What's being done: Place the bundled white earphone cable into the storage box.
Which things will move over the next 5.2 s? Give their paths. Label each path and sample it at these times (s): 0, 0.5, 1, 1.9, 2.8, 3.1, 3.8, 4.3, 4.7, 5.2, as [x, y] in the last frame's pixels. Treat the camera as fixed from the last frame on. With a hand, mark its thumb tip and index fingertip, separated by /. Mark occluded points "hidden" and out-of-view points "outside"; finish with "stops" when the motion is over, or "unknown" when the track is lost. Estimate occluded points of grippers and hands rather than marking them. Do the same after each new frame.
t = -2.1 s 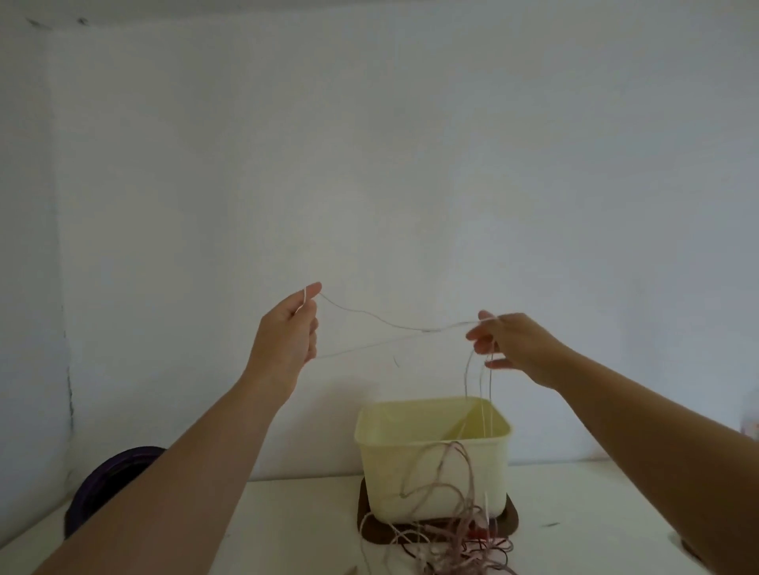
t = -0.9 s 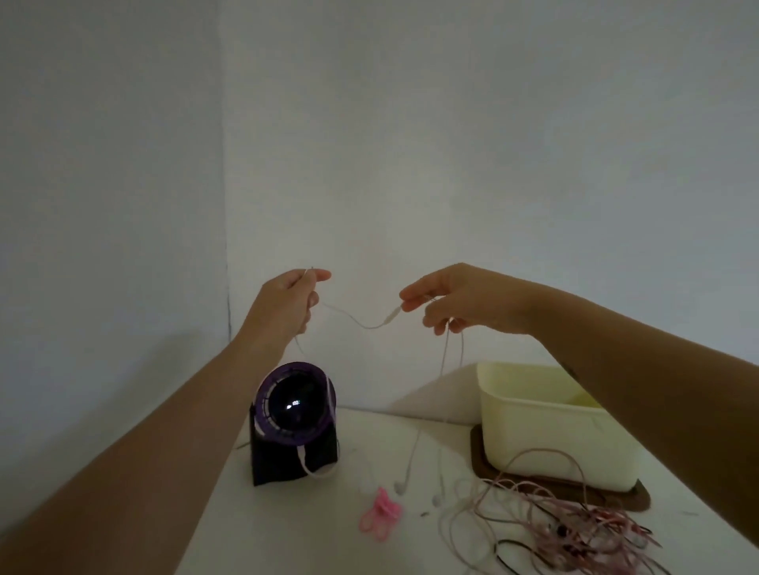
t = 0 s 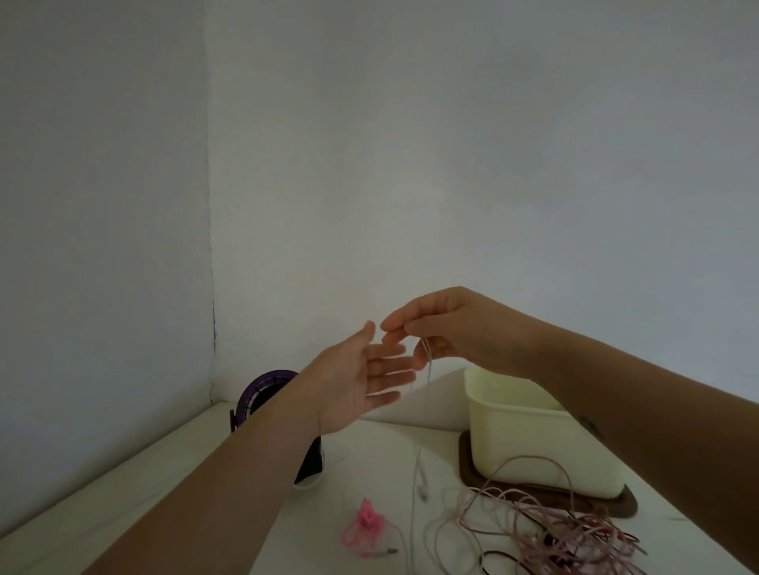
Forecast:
white earphone cable: [426, 356] [399, 336] [435, 312] [346, 303] [409, 371] [435, 379] [428, 402] [456, 420] [468, 423] [443, 387]
left hand: [374, 322]/[410, 352] [414, 315]/[427, 332] [412, 300]/[424, 321] [348, 253]/[363, 264] [432, 330]/[452, 351] [443, 347]/[471, 356] [429, 381]/[442, 373] [460, 392]/[484, 404] [475, 397]/[496, 411] [439, 361]/[470, 362]
right hand: [406, 329]/[383, 332] [441, 323]/[404, 289] [465, 315]/[456, 326] [500, 395]/[503, 407] [450, 297]/[431, 314] [430, 333]/[424, 355] [434, 407]/[434, 424] [459, 385]/[465, 400] [466, 380]/[475, 395] [452, 396]/[457, 419]

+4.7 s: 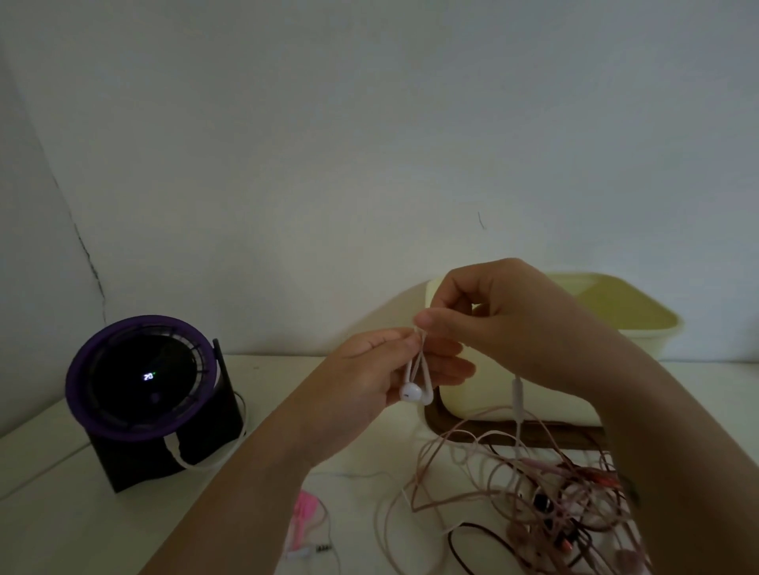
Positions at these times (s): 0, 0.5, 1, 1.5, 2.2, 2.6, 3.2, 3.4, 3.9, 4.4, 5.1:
white earphone cable: [416, 377] [375, 322] [375, 340] [409, 366] [358, 322] [389, 341] [415, 371] [410, 358] [371, 332] [394, 373] [343, 297]
left hand: [430, 331]/[464, 350] [361, 280]/[415, 276] [368, 302]/[407, 301] [403, 313]/[446, 348] [345, 287]/[386, 277] [386, 314]/[422, 328] [410, 333]/[461, 355] [398, 308]/[463, 319] [365, 291]/[406, 292] [394, 322]/[453, 357] [328, 265]/[381, 251]
right hand: [409, 308]/[427, 330] [396, 331]/[402, 369] [377, 360]/[382, 398] [415, 278]/[422, 318] [376, 366]/[372, 394] [421, 275]/[411, 319] [431, 250]/[427, 295] [424, 272]/[432, 314] [381, 336]/[382, 366] [400, 298]/[415, 327] [363, 342]/[356, 376]

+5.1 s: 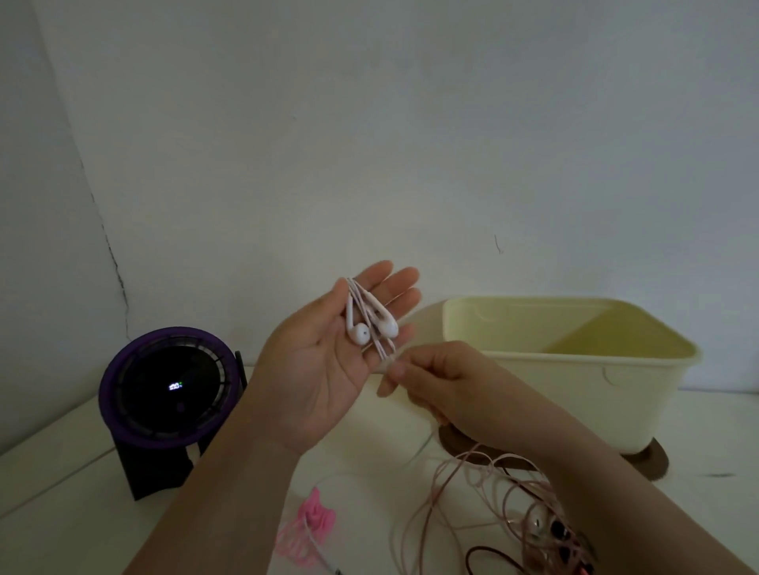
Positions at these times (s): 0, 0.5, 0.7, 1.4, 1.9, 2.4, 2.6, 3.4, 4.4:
white earphone cable: [370, 318] [404, 391] [382, 345] [405, 386] [405, 367] [414, 385] [412, 373] [408, 358] [421, 351]
left hand: [359, 287]/[407, 274] [408, 337]/[450, 379] [357, 290]/[414, 297] [413, 332]/[447, 401] [395, 320]/[389, 363] [415, 351]/[396, 394] [413, 353]/[394, 393] [410, 308]/[414, 355] [418, 322]/[449, 353]
right hand: [387, 361]/[380, 394] [435, 303]/[430, 344] [406, 337]/[407, 380] [422, 332]/[436, 370] [408, 342]/[393, 356] [419, 354]/[393, 343] [407, 365]/[388, 360] [417, 344]/[426, 360] [410, 365]/[409, 342]

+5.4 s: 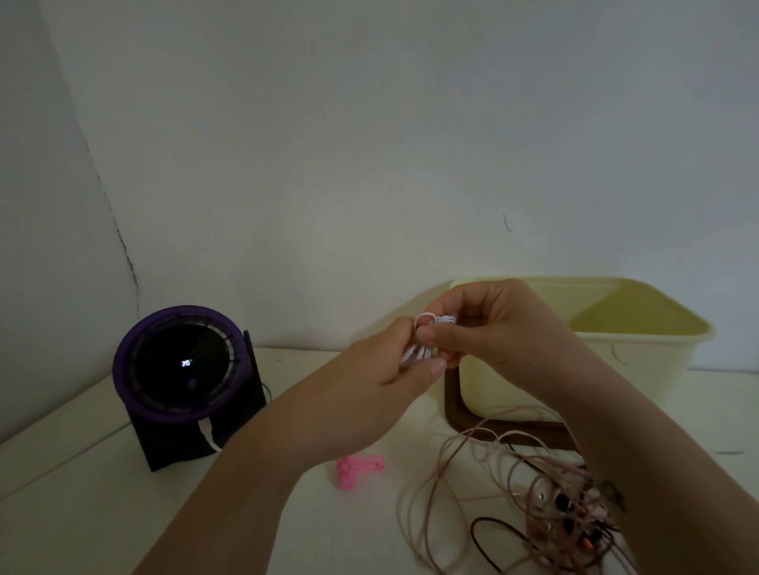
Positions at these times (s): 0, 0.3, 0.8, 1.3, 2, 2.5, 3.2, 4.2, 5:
white earphone cable: [425, 338] [426, 330] [333, 364] [345, 408] [344, 403] [360, 317] [383, 327] [391, 348] [385, 339]
pink magnetic cable tie: [353, 468] [353, 468] [353, 468] [347, 446] [371, 434] [404, 322] [449, 316] [418, 341] [402, 331]
left hand: [445, 351]/[460, 334] [435, 344]/[444, 363] [330, 378]/[330, 398] [353, 417]/[355, 439] [355, 405]/[364, 427] [372, 311]/[396, 331] [391, 320]/[411, 345] [406, 350]/[415, 357] [403, 321]/[409, 337]
right hand: [419, 338]/[417, 329] [420, 324]/[416, 319] [369, 422]/[366, 433] [339, 467]/[354, 461] [370, 438]/[371, 443] [395, 337]/[398, 336] [450, 290]/[450, 299] [407, 348]/[391, 342] [404, 336]/[379, 326]

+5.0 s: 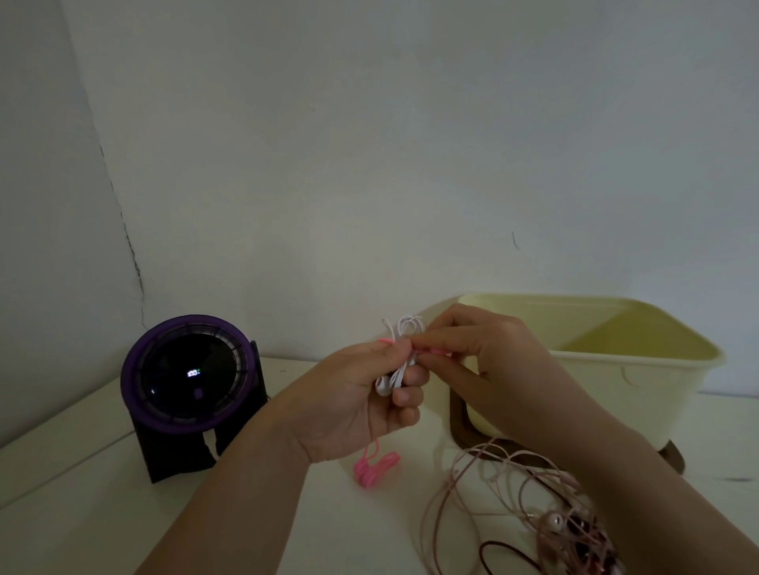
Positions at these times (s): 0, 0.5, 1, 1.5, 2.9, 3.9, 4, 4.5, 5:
white earphone cable: [398, 356] [434, 399] [395, 373] [394, 343] [450, 362] [425, 331] [434, 331] [427, 356] [432, 365]
pink magnetic cable tie: [417, 349] [451, 429] [404, 392] [402, 360] [457, 383] [437, 346] [435, 355] [431, 373] [439, 383]
left hand: [417, 339]/[423, 354] [460, 404]/[485, 434] [403, 373]/[405, 402] [399, 348]/[398, 340] [466, 403]/[446, 373] [429, 327]/[435, 323] [446, 340]/[442, 332] [436, 350]/[433, 354] [443, 358]/[444, 359]
right hand: [418, 354]/[393, 342] [426, 398]/[387, 381] [417, 390]/[407, 396] [436, 360]/[399, 363] [466, 366]/[454, 370] [433, 342]/[426, 328] [443, 336]/[434, 318] [450, 341]/[440, 336] [451, 353]/[437, 328]

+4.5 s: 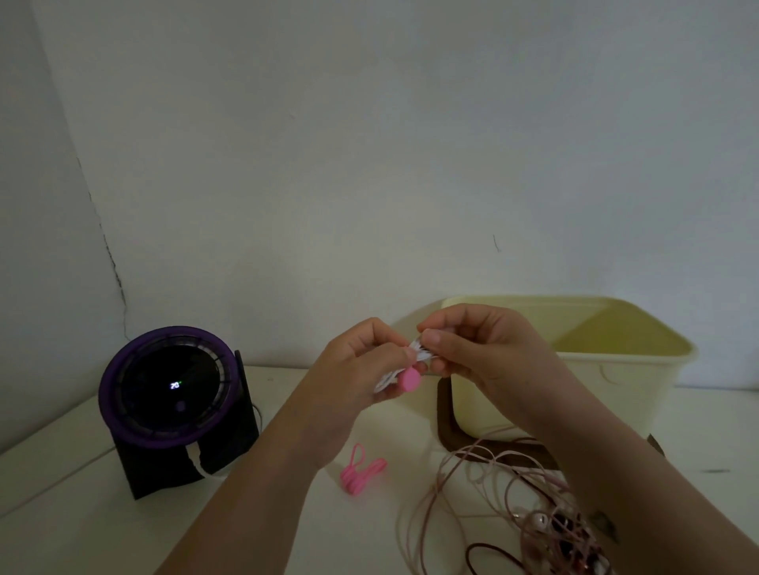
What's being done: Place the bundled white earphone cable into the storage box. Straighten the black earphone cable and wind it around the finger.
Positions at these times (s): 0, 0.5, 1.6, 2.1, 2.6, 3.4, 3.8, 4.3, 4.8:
white earphone cable: [406, 362] [411, 370] [407, 389] [388, 358] [420, 351] hidden hidden hidden hidden
pink magnetic cable tie: [409, 378] [418, 388] [416, 400] [409, 353] [420, 369] hidden hidden hidden hidden
left hand: [415, 355]/[411, 359] [421, 363]/[423, 364] [431, 378]/[422, 384] [398, 336]/[413, 336] [412, 354]/[422, 343] [455, 412]/[468, 374] [498, 500]/[514, 485] outside outside
right hand: [427, 345]/[417, 341] [429, 358]/[415, 333] [417, 370]/[418, 356] [401, 361]/[403, 347] [417, 344]/[415, 328] [506, 308]/[493, 296] [542, 455]/[526, 452] [701, 552]/[676, 550] [689, 555]/[640, 544]

